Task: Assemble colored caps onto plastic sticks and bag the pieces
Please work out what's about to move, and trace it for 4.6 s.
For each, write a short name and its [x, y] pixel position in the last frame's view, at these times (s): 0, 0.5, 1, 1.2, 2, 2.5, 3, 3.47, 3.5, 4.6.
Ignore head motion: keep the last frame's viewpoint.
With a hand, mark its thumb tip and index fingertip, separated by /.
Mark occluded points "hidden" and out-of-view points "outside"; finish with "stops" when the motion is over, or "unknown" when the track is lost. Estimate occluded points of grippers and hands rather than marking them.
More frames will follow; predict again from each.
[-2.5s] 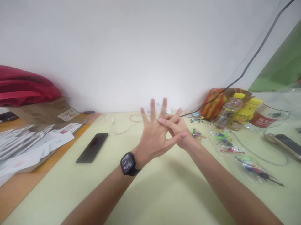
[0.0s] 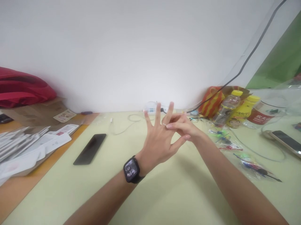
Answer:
small clear zip bag: [196, 135] [196, 135] [185, 143] [184, 144] [165, 142] [164, 131] [164, 128] [194, 109] [195, 110] hidden
green plastic stick: hidden hidden hidden hidden hidden hidden hidden [152, 145] [152, 145] [146, 135]
blue plastic stick: hidden hidden hidden hidden hidden [165, 126] [163, 132] [157, 171] stops
green round cap: hidden hidden hidden hidden hidden hidden hidden [155, 143] [155, 143] [146, 134]
left hand: [189, 136]/[189, 115] [170, 136]/[165, 141] [157, 127]/[156, 133] [158, 130]/[156, 134] [160, 131]/[158, 135] [152, 124]/[157, 137] [151, 124]/[158, 137] [161, 131]/[159, 136] [161, 132]/[159, 136] [148, 133]/[147, 133]
right hand: [166, 126]/[164, 125] [197, 119]/[198, 121] [189, 132]/[191, 134] [182, 136]/[188, 139] [171, 140]/[173, 141] [169, 124]/[169, 127] [172, 115]/[166, 116] [195, 110]/[192, 106] [195, 110]/[192, 106] [154, 142]/[154, 142]

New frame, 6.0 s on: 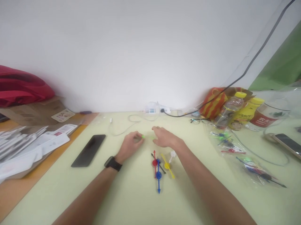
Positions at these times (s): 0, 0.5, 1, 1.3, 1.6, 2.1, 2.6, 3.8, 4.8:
red plastic stick: [155, 163] [150, 163] [150, 137] [149, 135] [155, 131] [157, 136] stops
black plastic stick: [162, 168] [162, 168] [162, 168] [162, 168] [162, 168] [166, 159] [169, 157] [147, 139] [156, 139]
red round cap: [155, 163] [153, 162] [150, 137] [148, 136] [150, 140] [146, 137] stops
black round cap: hidden hidden [167, 154] [167, 154] [167, 154] [168, 155] [169, 157] [146, 137] [137, 142]
left hand: [143, 139]/[142, 139] [142, 137]/[143, 133] [138, 132]/[142, 130] [148, 139]/[150, 136] [150, 142]/[151, 141] [146, 139]/[148, 137] [143, 135]/[145, 133] [145, 139]/[147, 138] [140, 141]/[146, 135]
right hand: [155, 141]/[152, 135] [157, 164]/[155, 164] [150, 140]/[149, 140] [149, 135]/[149, 136] [157, 137]/[154, 135] [169, 158]/[166, 155] [170, 156]/[169, 154] [147, 140]/[146, 136] [157, 140]/[155, 137]

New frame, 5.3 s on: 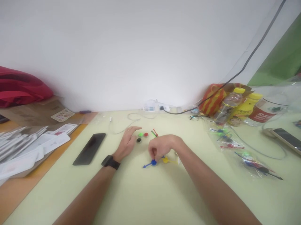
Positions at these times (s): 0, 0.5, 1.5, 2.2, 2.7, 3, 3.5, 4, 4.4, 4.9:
blue plastic stick: [153, 163] [151, 155] [153, 139] [151, 141] stops
yellow plastic stick: [166, 160] [166, 160] [166, 160] [162, 155] [148, 133] [144, 135] hidden hidden hidden hidden
white plastic stick: [172, 152] [172, 152] [172, 152] [172, 152] [172, 152] [175, 154] [179, 155] [162, 145] [145, 138] [159, 129]
blue round cap: [154, 162] [150, 155] [148, 144] [146, 138] stops
yellow round cap: [166, 160] [166, 160] [166, 160] [161, 155] [148, 134] [143, 141] [140, 145] [139, 145] [138, 144] hidden
white round cap: [176, 152] [176, 152] [176, 152] [176, 152] [176, 152] [177, 152] [179, 152] [164, 145] [144, 141] [146, 147]
left hand: [135, 136]/[142, 129] [135, 133]/[141, 129] [149, 146]/[148, 145] [148, 141]/[151, 135] [146, 137]/[148, 133] [143, 144]/[143, 144] [138, 147]/[142, 145] [139, 142]/[140, 138] [143, 144]/[145, 141] [145, 148]/[148, 147]
right hand: [159, 165]/[156, 162] [153, 159]/[152, 155] [153, 136]/[152, 133] [165, 158]/[163, 154] [149, 136]/[150, 134] [145, 135]/[146, 136] [178, 152]/[172, 147] [168, 151]/[163, 147] [145, 143]/[145, 140] [161, 134]/[160, 131]

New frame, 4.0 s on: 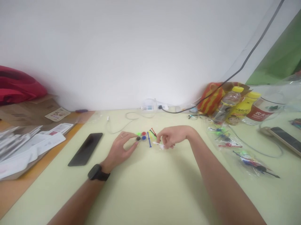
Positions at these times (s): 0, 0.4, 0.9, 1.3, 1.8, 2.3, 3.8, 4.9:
small clear zip bag: [226, 141] [226, 141] [226, 141] [226, 141] [226, 141] [226, 141] [173, 120] hidden
green plastic stick: [153, 134] [153, 134] [153, 134] [152, 141] [144, 146] [140, 149] stops
black plastic stick: [153, 133] [153, 133] [153, 133] [149, 139] [143, 142] hidden hidden hidden
blue plastic stick: [149, 139] [149, 139] [149, 139] [149, 139] [145, 140] [140, 140] hidden hidden
yellow plastic stick: hidden hidden hidden [150, 141] [144, 142] [141, 138] hidden hidden
white plastic stick: [160, 145] [142, 138] [158, 129] [154, 133] [149, 139] [144, 144] stops
white round cap: [162, 146] [142, 141] [143, 147] [137, 145] stops
green plastic stick: hidden hidden hidden hidden hidden hidden [160, 137] [150, 124]
yellow stick with cap: hidden hidden hidden hidden hidden hidden [164, 137] [173, 143]
blue stick with cap: hidden hidden hidden hidden hidden hidden [163, 146] [170, 153]
red stick with cap: hidden hidden hidden hidden hidden hidden [172, 143] [173, 151]
white stick with cap: hidden hidden hidden hidden hidden hidden [170, 139] [179, 147]
left hand: [136, 142]/[138, 138] [141, 144]/[143, 140] [143, 148]/[146, 147] [143, 147]/[145, 134] [141, 146]/[143, 133] [141, 145]/[143, 132] [154, 137]/[165, 128] [158, 127]/[155, 128]
right hand: [166, 150]/[162, 147] [143, 143]/[143, 140] [160, 133]/[159, 131] [152, 138]/[150, 136] [147, 140]/[144, 138] [154, 128]/[152, 126] [178, 116]/[179, 119] [165, 125]/[164, 125]

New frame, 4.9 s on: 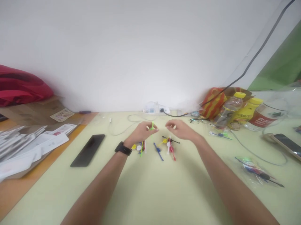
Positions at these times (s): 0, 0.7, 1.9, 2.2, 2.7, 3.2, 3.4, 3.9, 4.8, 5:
green plastic stick: [152, 127] [157, 128] [155, 140] stops
green round cap: [152, 128] [156, 129] [151, 138] stops
black plastic stick: [171, 140] hidden [174, 140] [174, 130] [162, 131] [165, 134] [167, 137] stops
black round cap: [170, 140] hidden hidden [174, 132] [160, 129] [156, 140] stops
yellow stick with cap: [165, 142] [165, 142] [165, 142] [165, 142] [165, 142] [165, 142] [165, 142] [170, 136] [143, 155] [145, 153]
left hand: [160, 131]/[157, 131] [159, 130]/[157, 131] [154, 142]/[154, 141] [157, 140]/[161, 134] [162, 133]/[163, 131] [160, 143]/[161, 143] [155, 142]/[157, 138] [156, 140]/[156, 139] [153, 128]/[153, 130] [151, 129]/[151, 130]
right hand: [167, 129]/[165, 129] [156, 130]/[156, 129] [180, 144]/[176, 143] [175, 133]/[175, 134] [163, 132]/[162, 129] [168, 137]/[166, 135] [171, 143]/[172, 143] [173, 140]/[173, 140] [156, 147]/[151, 146] [150, 155]/[145, 154]

